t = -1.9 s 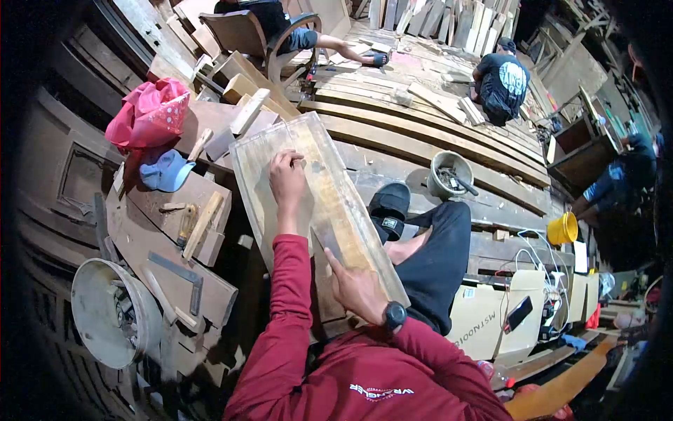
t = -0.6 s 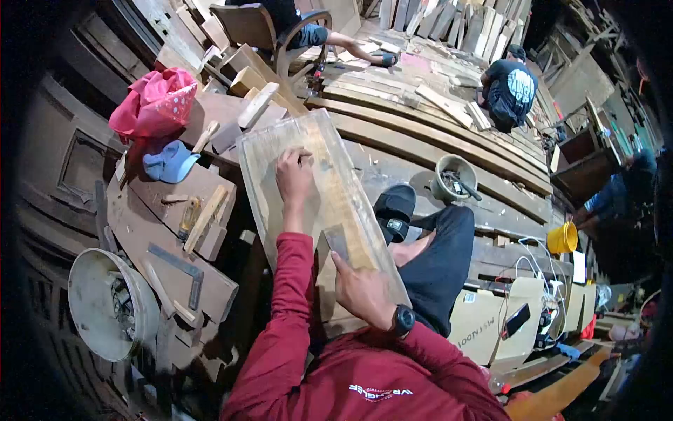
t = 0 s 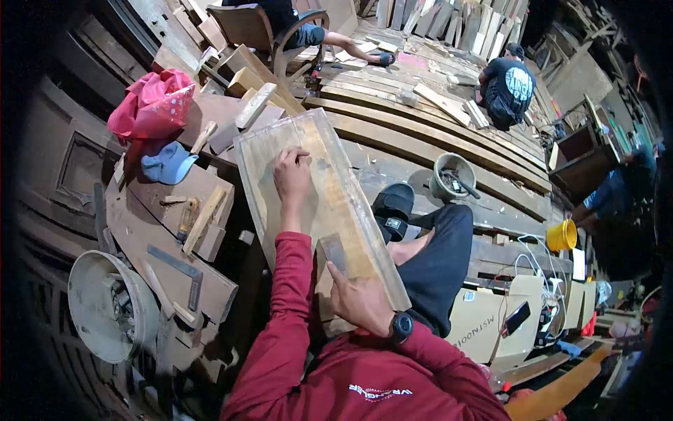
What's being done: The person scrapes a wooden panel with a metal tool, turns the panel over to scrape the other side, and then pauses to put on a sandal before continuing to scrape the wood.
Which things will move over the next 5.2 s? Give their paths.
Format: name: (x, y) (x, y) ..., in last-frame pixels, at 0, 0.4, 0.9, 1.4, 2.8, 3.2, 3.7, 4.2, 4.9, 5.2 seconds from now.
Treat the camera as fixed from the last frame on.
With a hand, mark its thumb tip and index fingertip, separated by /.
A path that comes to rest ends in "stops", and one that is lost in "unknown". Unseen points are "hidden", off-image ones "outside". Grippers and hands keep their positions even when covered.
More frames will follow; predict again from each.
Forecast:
flat metal scraper blade: (334, 256) (329, 242) (334, 251) (340, 250) (338, 257) (332, 247) (330, 244) (334, 249) (330, 235) (333, 230)
right hand: (335, 287)/(332, 259) (337, 276)/(329, 254) (341, 281)/(333, 258) (344, 279)/(338, 254) (342, 289)/(335, 261) (341, 291)/(334, 259) (339, 283)/(333, 255) (340, 282)/(333, 253) (340, 268)/(336, 243) (340, 266)/(338, 239)

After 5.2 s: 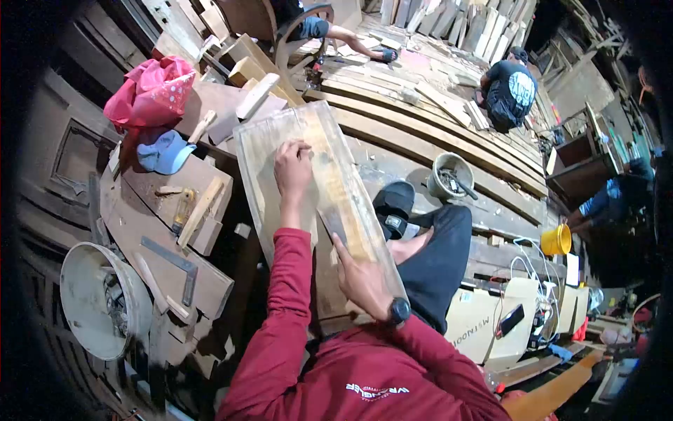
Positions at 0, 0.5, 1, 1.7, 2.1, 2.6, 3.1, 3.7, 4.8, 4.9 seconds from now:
flat metal scraper blade: (334, 227) (334, 228) (332, 238) (326, 230) (328, 230) (329, 228) (409, 187) (346, 241) (333, 209) (335, 217)
left hand: (305, 150)/(307, 148) (305, 151)/(308, 148) (304, 151)/(307, 148) (304, 149)/(306, 147) (302, 150)/(305, 147) (300, 149)/(304, 145) (280, 148)/(285, 140) (280, 149)/(286, 142) (294, 152)/(300, 149) (293, 151)/(297, 147)
right hand: (341, 264)/(339, 236) (336, 267)/(335, 240) (336, 274)/(332, 244) (332, 267)/(328, 236) (331, 263)/(328, 237) (335, 259)/(330, 232) (417, 221)/(416, 198) (358, 277)/(350, 250) (338, 243)/(335, 219) (342, 251)/(336, 223)

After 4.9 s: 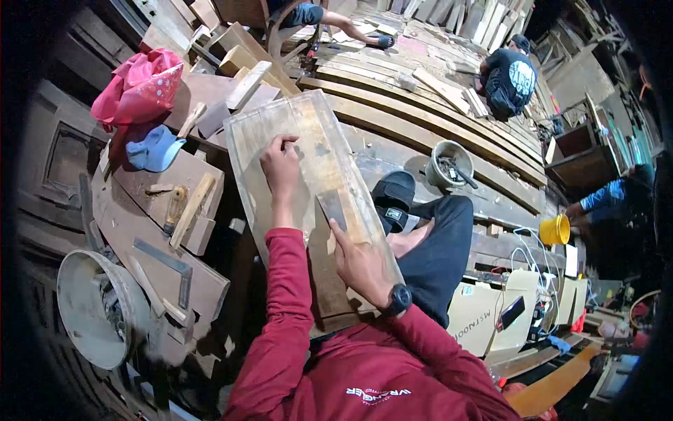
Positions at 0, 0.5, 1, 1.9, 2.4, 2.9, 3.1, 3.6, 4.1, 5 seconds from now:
flat metal scraper blade: (333, 213) (329, 199) (328, 211) (334, 215) (337, 216) (345, 221) (347, 220) (395, 217) (360, 240) (348, 241)
left hand: (287, 142)/(292, 138) (288, 142)/(294, 139) (288, 142)/(293, 138) (424, 333)/(443, 308) (412, 354)/(426, 341) (193, 402)/(170, 364) outside/(89, 376) (315, 138)/(303, 111) (220, 173)/(252, 161) (284, 243)/(261, 228)
right hand: (342, 248)/(334, 219) (340, 232)/(334, 209) (339, 242)/(332, 218) (345, 246)/(337, 223) (349, 246)/(340, 222) (355, 250)/(347, 227) (360, 252)/(350, 229) (412, 241)/(405, 221) (374, 273)/(369, 248) (360, 276)/(351, 250)

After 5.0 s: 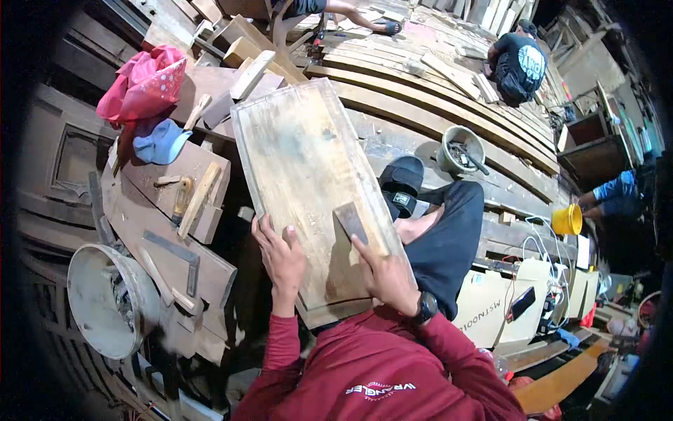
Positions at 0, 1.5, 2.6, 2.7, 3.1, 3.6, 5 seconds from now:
flat metal scraper blade: (352, 226) (326, 226) (344, 226) (346, 223) (348, 223) (347, 218) (358, 243)
right hand: (365, 262)/(355, 235) (340, 269)/(333, 232) (361, 258)/(351, 235) (362, 255)/(355, 230) (361, 258)/(351, 232) (361, 253)/(352, 229) (369, 277)/(359, 250)

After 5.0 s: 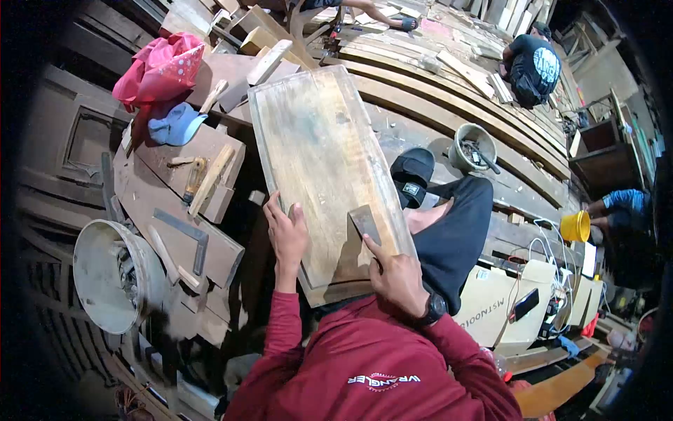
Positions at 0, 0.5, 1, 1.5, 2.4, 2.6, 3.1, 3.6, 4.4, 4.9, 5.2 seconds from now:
flat metal scraper blade: (366, 228) (363, 218) (355, 214) (356, 225) (334, 238) (325, 256) (325, 256) (324, 261) (362, 251) (370, 238) (368, 230)
left hand: (296, 206)/(276, 194) (296, 203)/(277, 191) (297, 206)/(277, 193) (297, 206)/(277, 193) (339, 232)/(305, 207) (334, 251)/(292, 227) (332, 264)/(278, 250) (308, 249)/(275, 237) (288, 232)/(294, 234) (289, 232)/(292, 234) (290, 235)/(282, 227)
right hand: (374, 262)/(366, 234) (372, 255)/(365, 226) (368, 255)/(361, 228) (363, 261)/(357, 226) (345, 293)/(334, 266) (345, 275)/(328, 226) (309, 182)/(304, 158) (329, 287)/(337, 256) (382, 281)/(381, 250) (379, 272)/(376, 242) (379, 261)/(374, 235)

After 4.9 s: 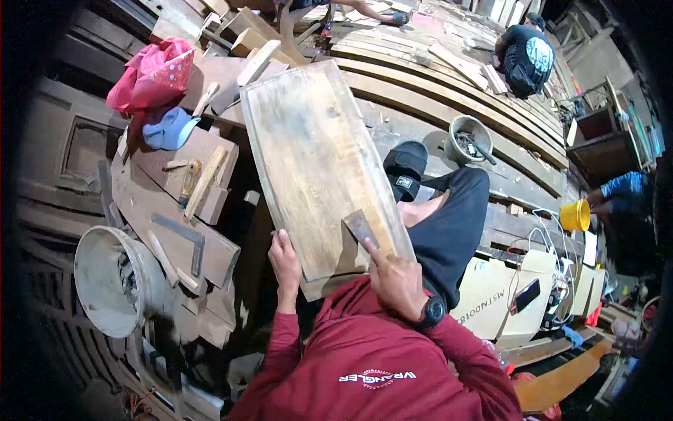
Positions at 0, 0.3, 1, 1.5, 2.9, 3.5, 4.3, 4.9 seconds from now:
flat metal scraper blade: (363, 233) (361, 225) (351, 215) (357, 199) (360, 211) (354, 215) (356, 221) (357, 220)
left hand: (282, 230)/(287, 232) (284, 232)/(276, 225) (331, 147)/(331, 139) (280, 101)/(277, 94) (284, 107)/(287, 99) (286, 111)/(291, 99) stops
right hand: (373, 266)/(369, 236) (373, 255)/(367, 229) (364, 251)/(358, 223) (371, 231)/(366, 204) (372, 241)/(365, 215) (367, 249)/(361, 220) (364, 252)/(360, 220) (364, 252)/(364, 225)

